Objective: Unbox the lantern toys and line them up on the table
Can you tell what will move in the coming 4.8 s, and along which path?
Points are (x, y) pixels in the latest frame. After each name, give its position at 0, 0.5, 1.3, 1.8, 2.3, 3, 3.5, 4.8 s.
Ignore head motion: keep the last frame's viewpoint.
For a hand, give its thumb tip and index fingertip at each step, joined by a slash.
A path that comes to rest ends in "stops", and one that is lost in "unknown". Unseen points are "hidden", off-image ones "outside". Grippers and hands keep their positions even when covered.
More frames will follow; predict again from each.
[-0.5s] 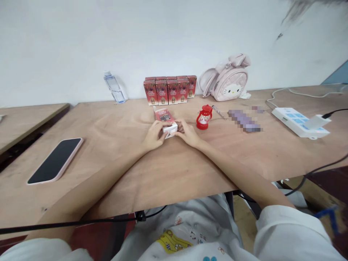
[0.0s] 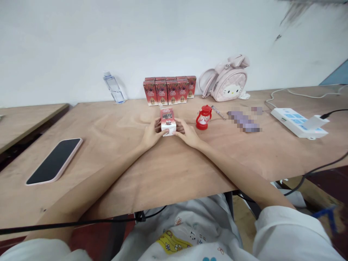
left hand: (169, 131)/(163, 117) (170, 130)/(166, 117) (168, 132)/(165, 118) (169, 132)/(167, 119) (167, 133)/(165, 119) (171, 133)/(166, 119) (171, 132)/(167, 118) (168, 129)/(155, 117)
right hand: (173, 133)/(173, 119) (174, 132)/(173, 119) (172, 133)/(174, 122) (171, 133)/(174, 124) (170, 134)/(173, 125) (173, 133)/(175, 123) (175, 133)/(174, 124) (173, 140)/(175, 143)

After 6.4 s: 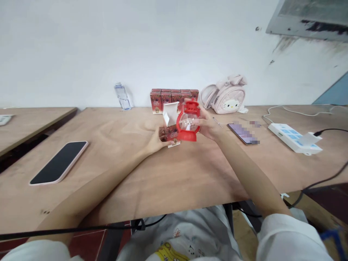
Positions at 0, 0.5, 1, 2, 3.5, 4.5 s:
red printed lantern box: (171, 133) (172, 131) (172, 131) (172, 132) (176, 139) (173, 138)
red toy lantern: (189, 121) (179, 102) (176, 109) (173, 113) hidden hidden
left hand: (174, 143)/(167, 129) (175, 143)/(166, 130) (175, 143)/(166, 130) (175, 143)/(167, 129) (176, 150)/(170, 126) (176, 147)/(166, 120)
right hand: (187, 119)/(185, 102) (173, 107)/(181, 83) (170, 116)/(175, 92) (172, 122)/(172, 106) (176, 125)/(171, 105) (170, 141)/(163, 120)

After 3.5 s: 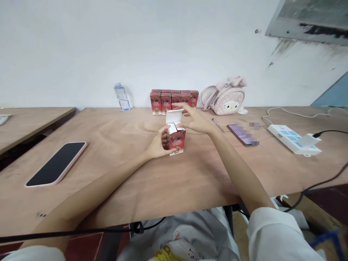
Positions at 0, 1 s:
left hand: (176, 151)/(171, 126) (176, 148)/(166, 121)
right hand: (176, 126)/(172, 106) (171, 142)/(164, 121)

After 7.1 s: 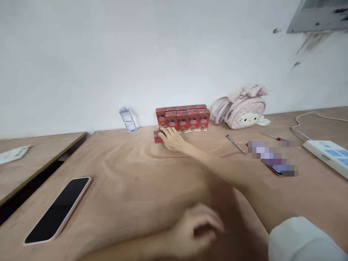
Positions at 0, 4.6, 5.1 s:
red printed lantern box: (162, 136) (176, 159) (176, 159)

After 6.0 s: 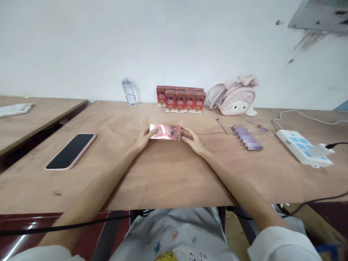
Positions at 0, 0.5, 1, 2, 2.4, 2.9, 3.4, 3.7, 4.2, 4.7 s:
red printed lantern box: (165, 132) (167, 134) (162, 132) (165, 133) (168, 134) (159, 125) (163, 126) (165, 127) (173, 133) (173, 133)
gold toy lantern: hidden hidden hidden hidden hidden (195, 127) (202, 132) stops
left hand: (158, 129)/(159, 130) (161, 134)/(160, 131) (156, 129)/(158, 132) (157, 130)/(157, 128) (160, 138)/(158, 128) (153, 129)/(144, 125) unknown

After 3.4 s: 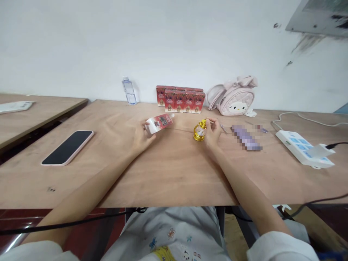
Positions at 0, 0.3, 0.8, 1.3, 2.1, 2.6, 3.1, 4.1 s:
red printed lantern box: (162, 126) (165, 127) (173, 132) (172, 133) (172, 133) (170, 132) (167, 130) (165, 131)
right hand: (208, 121)/(207, 120) (194, 130)/(196, 121) (177, 146)/(170, 133) (178, 144)/(175, 129) (176, 145)/(175, 130) (179, 143)/(177, 130) (181, 142)/(176, 133) (178, 142)/(177, 136)

